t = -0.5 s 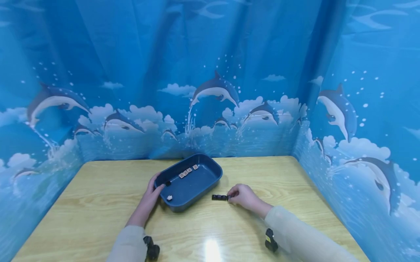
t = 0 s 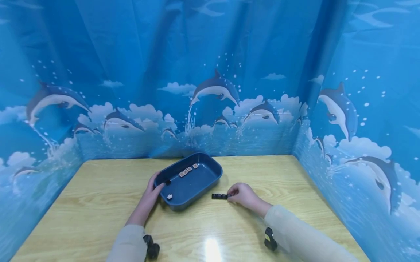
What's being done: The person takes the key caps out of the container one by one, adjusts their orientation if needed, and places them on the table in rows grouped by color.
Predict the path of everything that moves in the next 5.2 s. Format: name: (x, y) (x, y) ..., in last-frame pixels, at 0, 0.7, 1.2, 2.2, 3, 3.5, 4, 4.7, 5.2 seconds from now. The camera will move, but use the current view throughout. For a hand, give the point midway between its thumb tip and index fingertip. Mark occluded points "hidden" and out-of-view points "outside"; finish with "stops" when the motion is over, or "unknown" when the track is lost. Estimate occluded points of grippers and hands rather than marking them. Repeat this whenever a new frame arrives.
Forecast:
black keycap: (168, 182) (168, 182) (168, 182) (168, 182) (168, 182) (168, 182) (168, 182) (170, 186) (181, 188)
right hand: (227, 198) (226, 198) (226, 198) (220, 182) (188, 180) (173, 184) (167, 188) (171, 194) (182, 193)

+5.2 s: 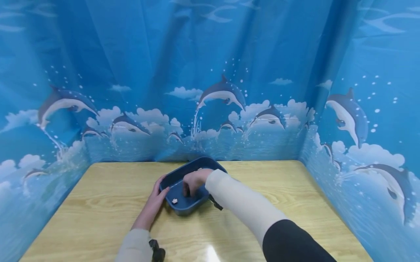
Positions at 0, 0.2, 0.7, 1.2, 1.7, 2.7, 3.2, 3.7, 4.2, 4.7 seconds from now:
black keycap: (186, 192) (193, 191) (203, 186) (212, 190) (231, 197) (241, 201) stops
right hand: (187, 197) (193, 193) (203, 189) (211, 192) (229, 199) (240, 202) (238, 203) (238, 203) (237, 203) (238, 196)

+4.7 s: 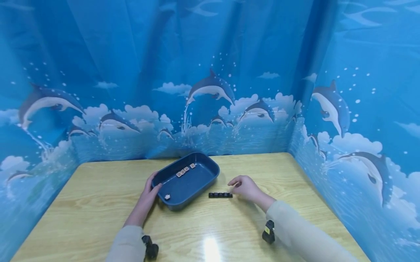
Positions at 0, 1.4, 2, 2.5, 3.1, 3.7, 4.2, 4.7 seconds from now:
pink keycap: (167, 196) (167, 196) (167, 196) (168, 198) (176, 195) (188, 178) (203, 176) (216, 182)
right hand: (229, 189) (179, 187) (169, 197) (168, 200) (175, 197) (187, 182) (200, 178) (214, 186)

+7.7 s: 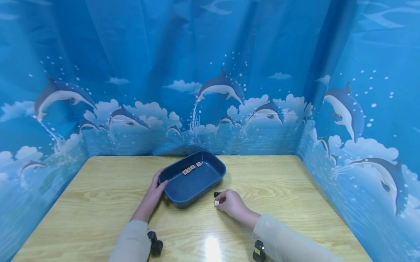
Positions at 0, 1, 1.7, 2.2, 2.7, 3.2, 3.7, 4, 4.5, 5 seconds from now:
pink keycap: (185, 172) (185, 172) (185, 172) (185, 172) (184, 173) (187, 177) (190, 176) (190, 174) (196, 173) (208, 175)
pink keycap: (189, 170) (189, 170) (189, 170) (189, 170) (187, 171) hidden hidden hidden (189, 180) (189, 180)
pink keycap: (193, 167) (193, 167) (193, 167) (193, 167) (194, 171) (195, 176) (196, 180) stops
pink keycap: (199, 164) (199, 164) (199, 164) hidden hidden hidden (206, 180) stops
right hand: (215, 205) (208, 177) (194, 169) (192, 172) (186, 178) (191, 183) (189, 178) (189, 177) (195, 176) (206, 182)

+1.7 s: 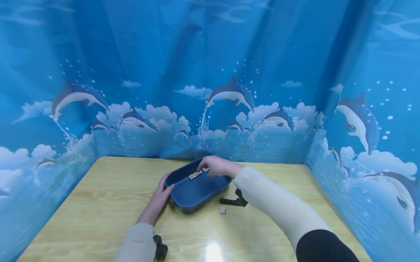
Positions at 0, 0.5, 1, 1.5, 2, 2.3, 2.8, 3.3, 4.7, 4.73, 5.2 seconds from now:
pink keycap: (192, 176) (192, 176) (190, 177) (194, 181) (197, 180) (197, 179) (203, 178) (215, 181) (232, 214) stops
pink keycap: (196, 174) (196, 174) (194, 175) hidden hidden hidden (196, 185) stops
pink keycap: (199, 172) (199, 172) (200, 176) (201, 180) (202, 185) stops
pink keycap: (205, 169) hidden hidden hidden (213, 185) stops
right hand: (201, 174) (199, 177) (193, 182) (197, 188) (195, 182) (196, 181) (202, 180) (212, 187) (230, 211) (230, 211) (229, 218)

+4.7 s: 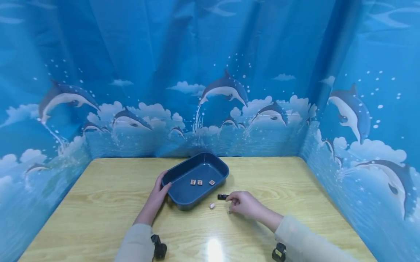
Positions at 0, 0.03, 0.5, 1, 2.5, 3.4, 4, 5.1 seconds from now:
right hand: (227, 206) (227, 207) (227, 214) (225, 210) (222, 209) (209, 204) (213, 209) (215, 209)

